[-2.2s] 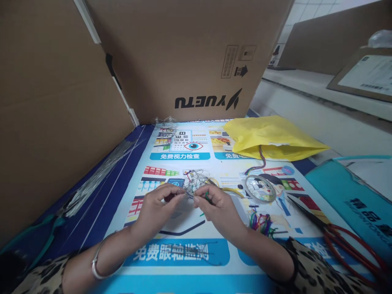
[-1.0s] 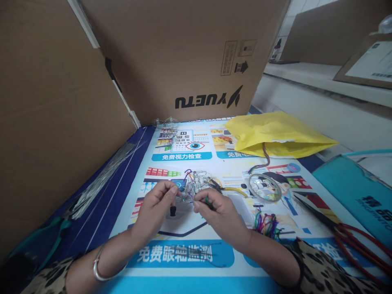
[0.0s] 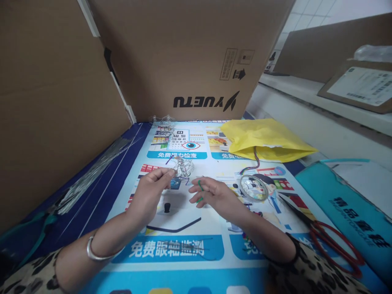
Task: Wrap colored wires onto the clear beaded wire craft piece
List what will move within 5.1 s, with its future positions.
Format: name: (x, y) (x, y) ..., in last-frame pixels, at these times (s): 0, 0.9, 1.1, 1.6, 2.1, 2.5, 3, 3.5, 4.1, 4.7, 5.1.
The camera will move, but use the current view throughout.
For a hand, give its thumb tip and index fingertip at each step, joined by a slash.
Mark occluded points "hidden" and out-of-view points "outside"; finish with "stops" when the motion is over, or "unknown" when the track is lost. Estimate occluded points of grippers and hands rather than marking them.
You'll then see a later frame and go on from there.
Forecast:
clear beaded wire craft piece: (183, 169) (191, 175) (188, 174) (191, 173) (191, 177) (188, 188) (189, 200) (191, 207) (188, 203) (190, 203) (191, 207)
green wire: (200, 191) (193, 184) (191, 182) (191, 184) (188, 185) (192, 178) (191, 183) (194, 186) stops
left hand: (176, 171)/(176, 177) (187, 185)/(189, 189) (190, 189)/(193, 189) (189, 196)/(196, 190) (178, 185)/(184, 186) (184, 176)/(181, 186) (187, 172)/(188, 182) (194, 191)/(193, 193) (188, 189)/(190, 193) (191, 187)/(184, 185) (191, 189)/(184, 188)
right hand: (200, 194)/(193, 185) (200, 182)/(198, 189) (197, 183)/(197, 190) (199, 184)/(195, 187) (197, 184)/(192, 187) (199, 181)/(194, 182) (200, 181)/(196, 186) (193, 189)/(201, 193) (200, 187)/(191, 180) (199, 188)/(195, 195) (197, 192)/(195, 199)

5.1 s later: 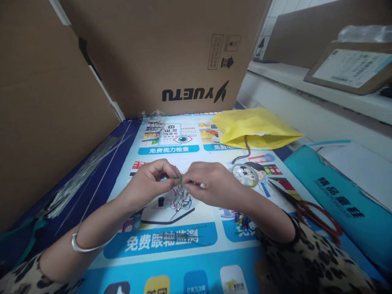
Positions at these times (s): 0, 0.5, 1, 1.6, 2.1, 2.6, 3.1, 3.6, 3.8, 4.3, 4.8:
clear beaded wire craft piece: (181, 198) (179, 196) (180, 197) (182, 185) (179, 194) (180, 200) (177, 200) (177, 200) (177, 200) (181, 204) (181, 191)
green wire: (181, 179) (179, 177) (180, 178) (183, 173) (185, 179) (186, 185) (183, 180) (180, 181) (180, 182) (180, 180) (181, 176)
left hand: (180, 181)/(173, 180) (173, 177)/(175, 180) (171, 175)/(178, 180) (169, 171)/(167, 182) (175, 174)/(178, 185) (180, 188)/(183, 188) (172, 184)/(176, 189) (178, 184)/(172, 183) (177, 185)/(174, 184) (175, 182)/(173, 183) (169, 176)/(170, 181)
right hand: (187, 183)/(185, 190) (186, 178)/(178, 177) (187, 179)/(182, 180) (197, 175)/(193, 176) (196, 182)/(192, 183) (191, 188)/(189, 190) (189, 181)/(183, 175) (187, 186)/(185, 194) (188, 188)/(185, 195) (186, 180)/(181, 184) (197, 182)/(193, 184)

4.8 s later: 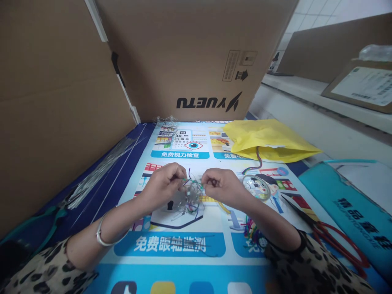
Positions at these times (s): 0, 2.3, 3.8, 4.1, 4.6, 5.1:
clear beaded wire craft piece: (191, 197) (196, 194) (196, 194) (196, 194) (197, 195) (199, 190)
green wire: (192, 181) (200, 181) (200, 181) (200, 181) (199, 180) (198, 173)
red wire: hidden hidden hidden (211, 223) (212, 201) (215, 192)
left hand: (181, 181)/(183, 185) (197, 237)/(219, 249) (206, 237)/(204, 252) (195, 222)/(197, 222) (189, 196)/(186, 203) (184, 188)/(183, 197)
right hand: (208, 189)/(204, 190) (260, 210)/(259, 215) (207, 246)/(193, 226) (210, 218)/(207, 226) (208, 204)/(212, 212) (212, 194)/(215, 202)

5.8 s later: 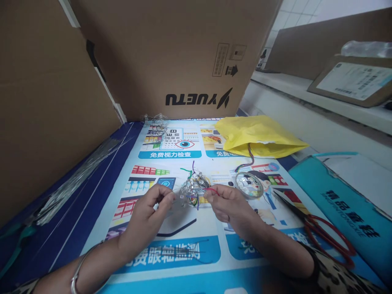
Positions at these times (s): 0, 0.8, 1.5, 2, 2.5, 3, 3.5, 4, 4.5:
clear beaded wire craft piece: (192, 189) (195, 189) (195, 188) (197, 188) (195, 188) (195, 189) (196, 194) (194, 197) (196, 189)
green wire: (186, 172) (183, 186) (181, 179) (182, 179) (180, 182) (180, 176) (179, 187) (178, 199) (185, 173)
left hand: (171, 194)/(172, 200) (185, 205)/(190, 197) (181, 199)/(181, 200) (182, 201)/(193, 190) (184, 197)/(190, 197) (180, 193)/(187, 192) (178, 201)/(189, 206) (182, 222)/(189, 227) (182, 198)/(178, 206)
right hand: (205, 193)/(209, 198) (206, 197)/(207, 202) (206, 201)/(208, 204) (205, 204)/(207, 206) (209, 198)/(210, 201) (207, 196)/(210, 201) (207, 187)/(211, 193) (208, 191)/(210, 197) (212, 189)/(215, 196)

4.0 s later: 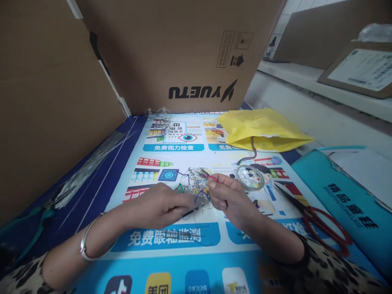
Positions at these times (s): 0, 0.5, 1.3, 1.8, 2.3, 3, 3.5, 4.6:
clear beaded wire craft piece: (196, 187) (199, 179) (198, 178) (199, 181) (198, 176) (202, 173) (200, 176) (194, 174)
green wire: (181, 188) (188, 164) (195, 164) (194, 165) (193, 161) (198, 161) (197, 162) (187, 160)
red wire: (210, 177) (215, 175) (209, 183) (209, 184) (213, 175) (206, 180) (208, 177) (200, 175)
left hand: (185, 208)/(191, 213) (184, 187)/(181, 195) (186, 185)/(190, 184) (186, 186)/(193, 187) (181, 179)/(192, 179) (197, 179)/(198, 178) (196, 179)/(197, 178) (186, 173)/(185, 171)
right hand: (209, 181)/(211, 186) (213, 179)/(216, 186) (206, 184)/(211, 191) (206, 184)/(214, 193) (210, 176)/(218, 186) (205, 181)/(199, 182) (208, 177)/(202, 176) (206, 175)/(198, 177)

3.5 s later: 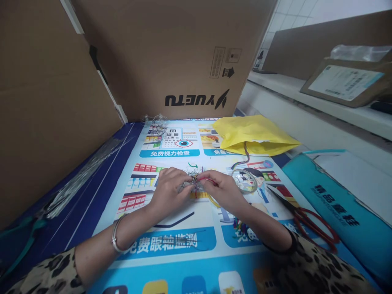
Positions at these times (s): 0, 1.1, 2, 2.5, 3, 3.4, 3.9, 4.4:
green wire: (193, 167) (183, 165) (185, 172) (186, 174) (186, 172) (185, 170) stops
red wire: (203, 181) (195, 179) (197, 186) (201, 188) (203, 184) (201, 185) stops
left hand: (191, 183)/(193, 183) (183, 178)/(181, 176) (185, 178)/(181, 178) (186, 182)/(183, 182) (179, 182)/(180, 181) (177, 181)/(177, 178) (174, 180)/(174, 174) (172, 180)/(174, 174)
right hand: (204, 181)/(197, 180) (201, 179)/(194, 182) (203, 183)/(195, 183) (198, 188)/(195, 188) (201, 185)/(200, 188) (200, 185)/(200, 186) (200, 186)/(200, 187) (201, 188)/(200, 192)

